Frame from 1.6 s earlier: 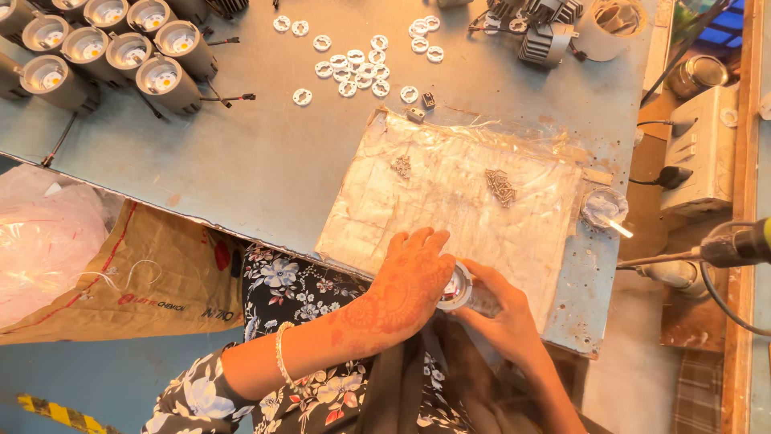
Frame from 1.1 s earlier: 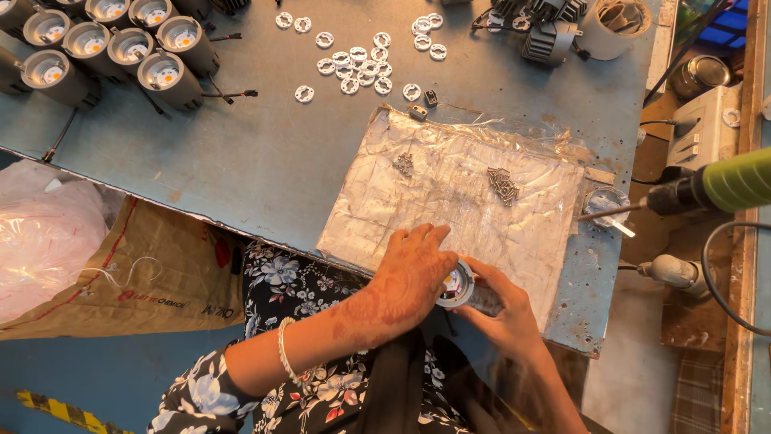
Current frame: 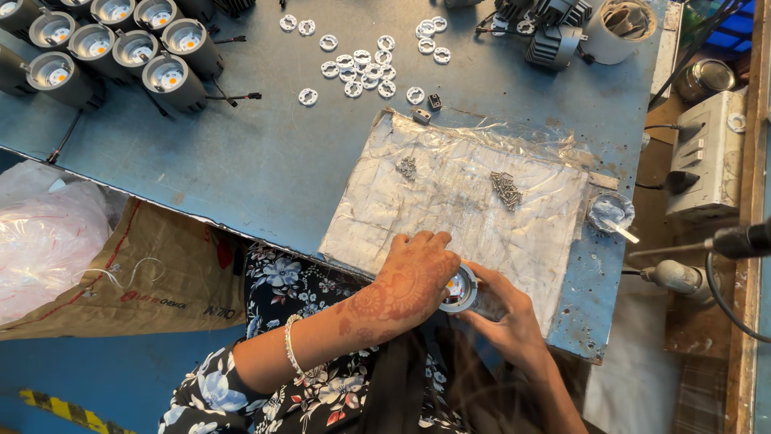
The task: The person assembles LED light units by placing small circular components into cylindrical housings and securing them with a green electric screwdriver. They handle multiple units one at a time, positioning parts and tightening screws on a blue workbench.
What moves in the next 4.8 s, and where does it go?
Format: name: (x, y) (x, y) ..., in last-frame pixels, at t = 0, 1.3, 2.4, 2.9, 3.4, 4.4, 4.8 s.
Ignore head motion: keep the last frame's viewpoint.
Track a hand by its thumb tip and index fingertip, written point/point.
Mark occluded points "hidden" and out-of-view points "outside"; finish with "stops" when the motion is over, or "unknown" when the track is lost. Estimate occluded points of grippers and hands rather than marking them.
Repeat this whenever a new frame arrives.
green electric screwdriver: (749, 240) (749, 240) (749, 240) (749, 240) outside outside outside
small metal screw: hidden hidden hidden (507, 226) (572, 218) (585, 249) (562, 220)
right hand: (458, 316)/(464, 265) (502, 245)/(498, 221) (413, 183)/(417, 177) (514, 235)/(509, 223) (576, 219)/(577, 207) (587, 252)/(594, 248) (560, 223)/(571, 222)

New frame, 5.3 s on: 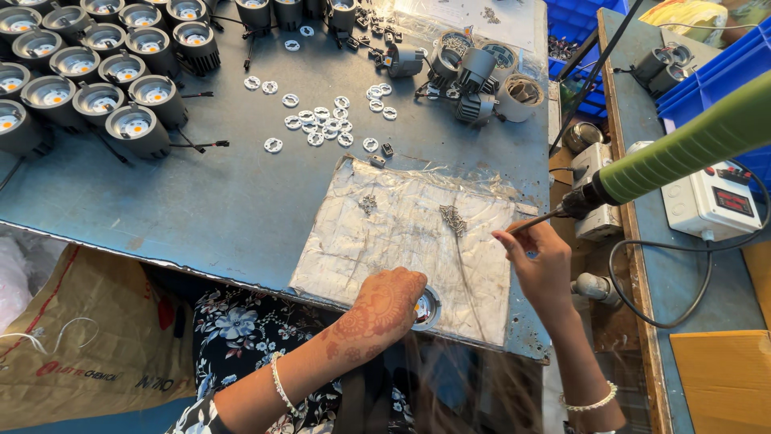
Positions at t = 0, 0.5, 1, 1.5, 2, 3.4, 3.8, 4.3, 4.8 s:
green electric screwdriver: (677, 153) (679, 177) (659, 215) (573, 231) (555, 232) (588, 179) (596, 194) (603, 211) (617, 237)
small metal screw: (496, 235) (521, 248) (507, 280) (415, 290) (405, 289) hidden hidden hidden hidden
left hand: (407, 305)/(414, 294) (405, 305)/(413, 294) (402, 302)/(409, 290) (404, 301)/(408, 289) (407, 299)/(410, 289) (407, 297)/(416, 290) (365, 223)/(368, 222) (356, 204)/(353, 198) (368, 205)/(361, 202)
right hand: (496, 237)/(504, 233) (557, 255)/(552, 206) (732, 166)/(699, 172) (702, 257)/(556, 206) (643, 273)/(525, 224) (684, 212)/(575, 174) (692, 222)/(588, 190) (697, 242)/(594, 208) (702, 254)/(608, 229)

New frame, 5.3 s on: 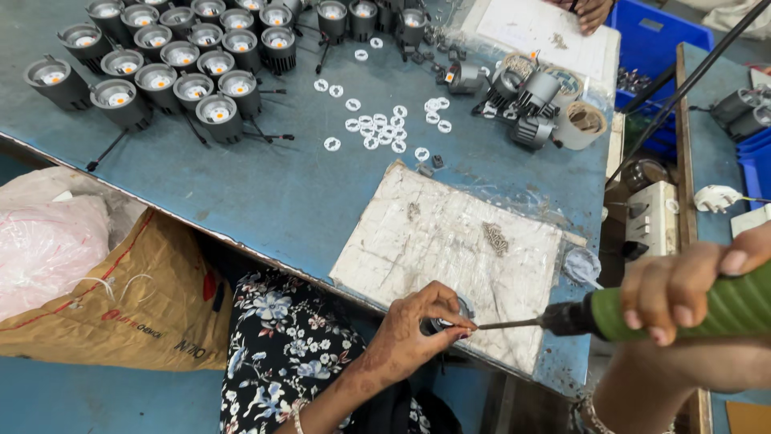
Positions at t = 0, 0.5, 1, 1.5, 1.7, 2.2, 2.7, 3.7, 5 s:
green electric screwdriver: (687, 307) (667, 297) (653, 301) (651, 299) (648, 298) (649, 287) (631, 286) (610, 303) (612, 315)
small metal screw: (473, 328) (471, 326) (467, 324) (463, 320) (463, 320) (467, 315) (463, 311) (457, 315) hidden
left hand: (468, 333)/(456, 312) (466, 333)/(459, 304) (467, 328)/(467, 300) (459, 325)/(471, 294) (461, 326)/(474, 293) (441, 338)/(457, 263) (455, 343)/(459, 290) (450, 339)/(456, 310) (452, 336)/(456, 310)
right hand: outside/(714, 284) outside/(679, 277) outside/(690, 271) outside/(689, 268) outside/(687, 263) (769, 301)/(683, 258) (734, 311)/(655, 267) (712, 347)/(620, 278) (698, 359)/(606, 296)

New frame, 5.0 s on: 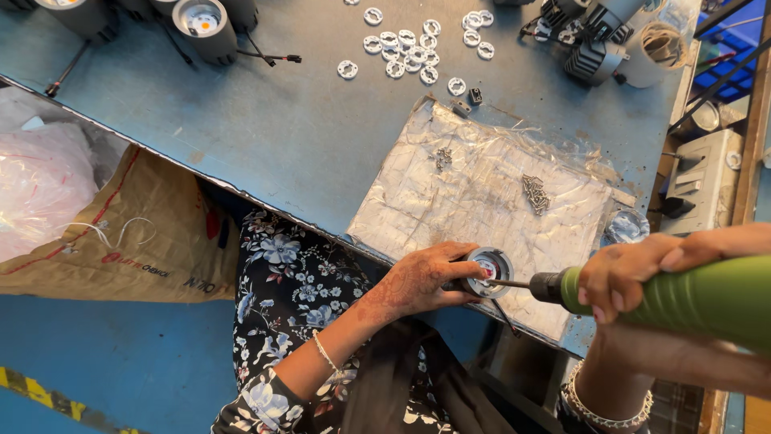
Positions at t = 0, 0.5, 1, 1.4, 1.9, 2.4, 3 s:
green electric screwdriver: (669, 298) (666, 271) (678, 290) (668, 296) (661, 299) (663, 285) (670, 245)
right hand: outside/(664, 275) outside/(646, 258) outside/(667, 260) outside/(645, 283) (755, 376)/(645, 283) (750, 342)/(646, 278) outside/(662, 229)

